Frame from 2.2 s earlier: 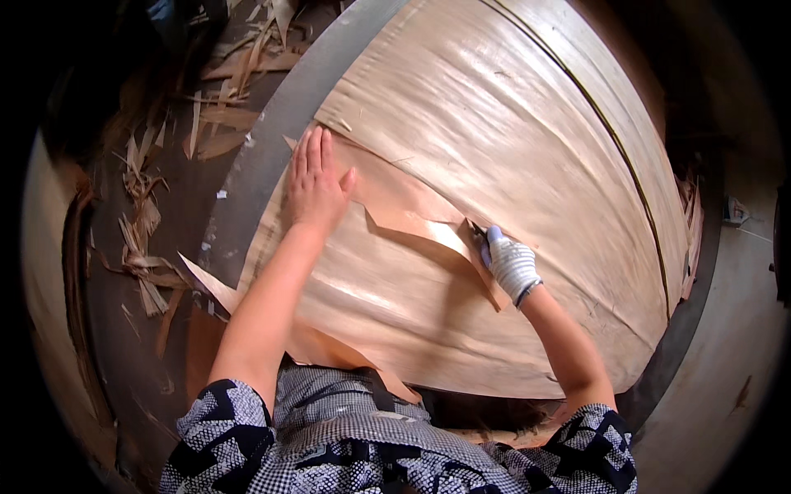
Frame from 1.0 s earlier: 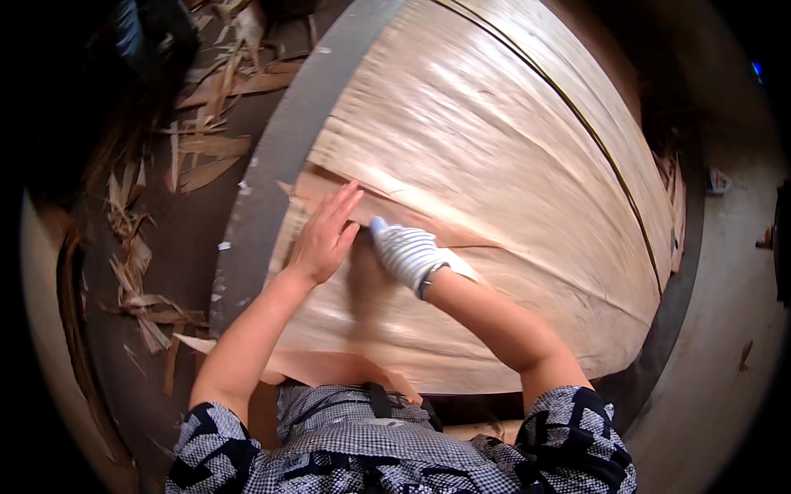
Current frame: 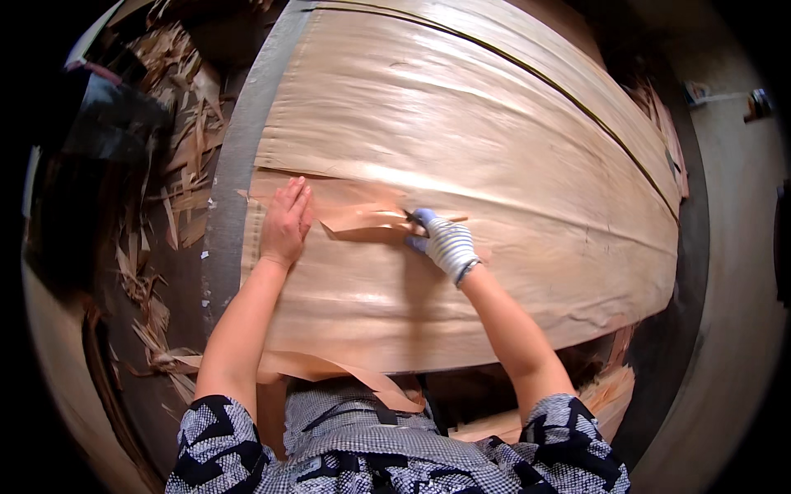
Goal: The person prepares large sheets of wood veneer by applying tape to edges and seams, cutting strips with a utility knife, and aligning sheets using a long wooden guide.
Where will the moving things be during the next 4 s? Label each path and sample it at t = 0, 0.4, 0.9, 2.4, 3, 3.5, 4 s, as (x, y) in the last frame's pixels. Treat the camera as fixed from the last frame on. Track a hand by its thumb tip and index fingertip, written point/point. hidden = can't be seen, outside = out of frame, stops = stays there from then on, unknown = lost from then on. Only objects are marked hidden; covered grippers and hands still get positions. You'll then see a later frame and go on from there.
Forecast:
utility knife: (413, 219) (460, 395) (453, 447) (627, 408) (657, 372) (665, 337) (670, 306)
short tapered reddish veneer strip: (386, 221) (432, 381) (498, 432) hidden hidden hidden hidden
long curled veneer strip: (315, 367) (315, 367) (315, 367) (604, 354) (647, 330) (522, 304) (522, 304)
left hand: (308, 211)/(308, 189) (313, 196)/(313, 180) (462, 434)/(469, 412) (631, 329)/(632, 331) (647, 380)/(645, 383) (671, 307)/(669, 307) (654, 234)/(654, 229)
right hand: (416, 230)/(422, 223) (445, 411)/(450, 408) (450, 450)/(450, 448) (624, 408)/(623, 408) (654, 372)/(653, 374) (648, 370)/(648, 370) (670, 307)/(668, 308)

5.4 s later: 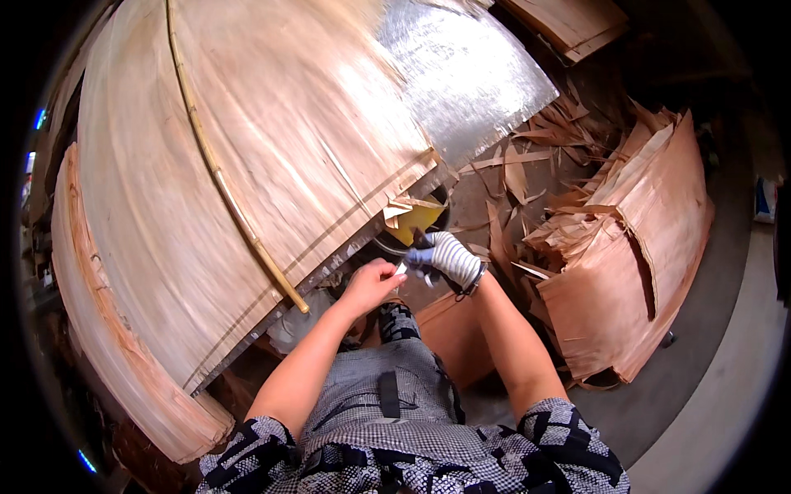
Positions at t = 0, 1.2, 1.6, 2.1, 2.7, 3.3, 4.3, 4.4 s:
utility knife: (421, 240) hidden (170, 400) (125, 368) (94, 269) (91, 189) (93, 144) (94, 133)
long white tape strip: (402, 268) (292, 395) (189, 418) (127, 375) (95, 273) (91, 182) (93, 132) (94, 128)
left hand: (401, 280)/(395, 284) (294, 400)/(299, 393) (198, 426)/(198, 423) (125, 373)/(125, 370) (79, 271)/(79, 266) (84, 175)/(84, 173) (85, 132)/(86, 122) (85, 133)/(87, 122)
right hand: (408, 257)/(412, 262) (290, 398)/(291, 391) (169, 404)/(173, 403) (127, 377)/(129, 376) (95, 275)/(95, 269) (90, 186)/(91, 188) (90, 149)/(92, 148) (91, 136)/(93, 137)

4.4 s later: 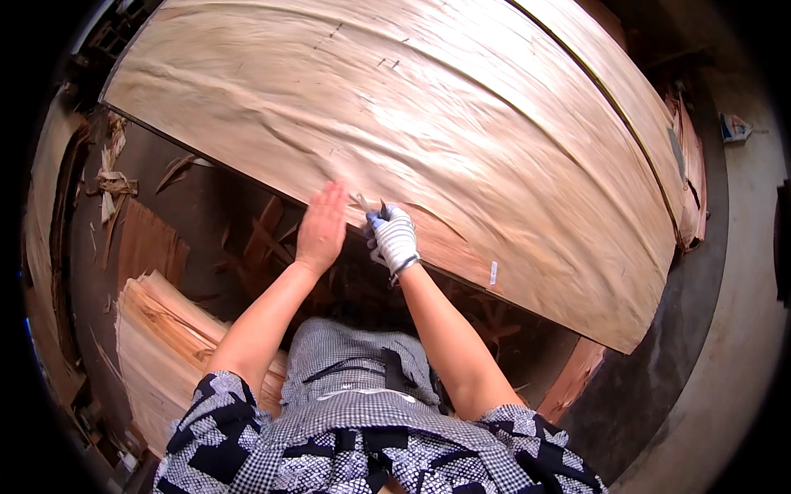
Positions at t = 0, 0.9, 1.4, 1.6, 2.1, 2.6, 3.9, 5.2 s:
utility knife: (384, 212) (454, 254) (283, 172) (248, 130) (205, 58) (209, 24) (181, 25) hidden
long white tape strip: (363, 205) (439, 236) (275, 177) (244, 166) (185, 101) (174, 68) (162, 47) hidden
left hand: (347, 220)/(350, 193) (364, 180)/(373, 160) (174, 220)/(175, 205) (149, 193)/(149, 177) (148, 79)/(148, 60) (195, 28)/(206, 11) (168, 25)/(177, 12) (122, 165)/(129, 163)
right hand: (373, 220)/(375, 223) (447, 260)/(444, 254) (274, 183)/(275, 177) (242, 139)/(243, 137) (197, 63)/(202, 62) (201, 28)/(202, 30) (176, 27)/(175, 32) (126, 255)/(124, 263)

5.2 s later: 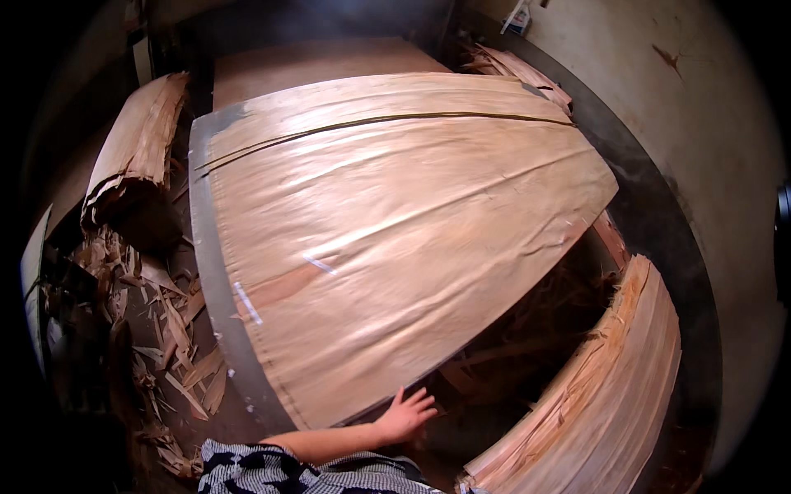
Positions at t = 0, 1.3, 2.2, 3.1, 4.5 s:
utility knife: hidden hidden (620, 221) (605, 181) (616, 193)
large pale veneer sheet: (395, 222) (395, 222) (395, 222) (567, 173) (573, 166)
long white tape strip: hidden hidden (619, 221) hidden (621, 203)
left hand: (419, 426)/(432, 409) (601, 281)/(602, 281) (588, 211)/(585, 208) (569, 225)/(565, 227) (584, 249)/(580, 253)
right hand: (460, 479)/(462, 485) (586, 375)/(583, 385) (619, 221)/(618, 222) (605, 181)/(605, 179) (616, 195)/(614, 196)

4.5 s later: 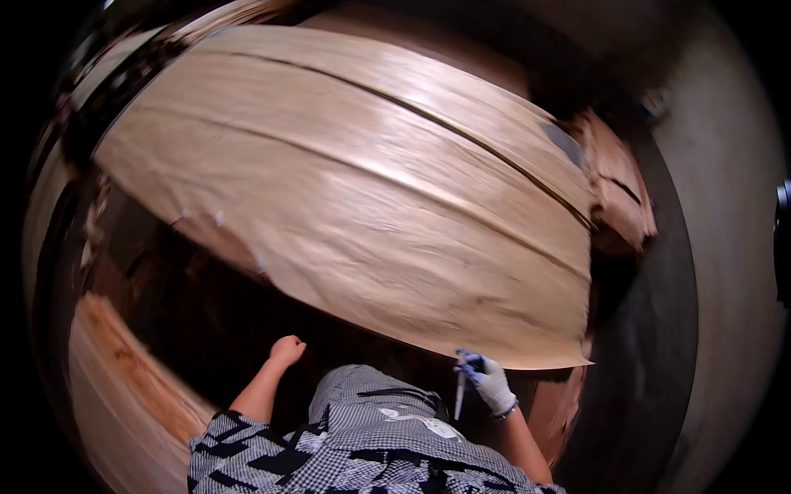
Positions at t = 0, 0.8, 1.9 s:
utility knife: (475, 363) (573, 456) (628, 326)
large pale veneer sheet: (365, 191) (498, 258) (531, 207)
long white tape strip: (460, 390) (559, 460) hidden
left hand: (307, 346)/(303, 345) (503, 364)/(513, 336) (547, 309)/(540, 294)
right hand: (466, 366)/(462, 362) (569, 450)/(567, 451) (625, 327)/(623, 326)

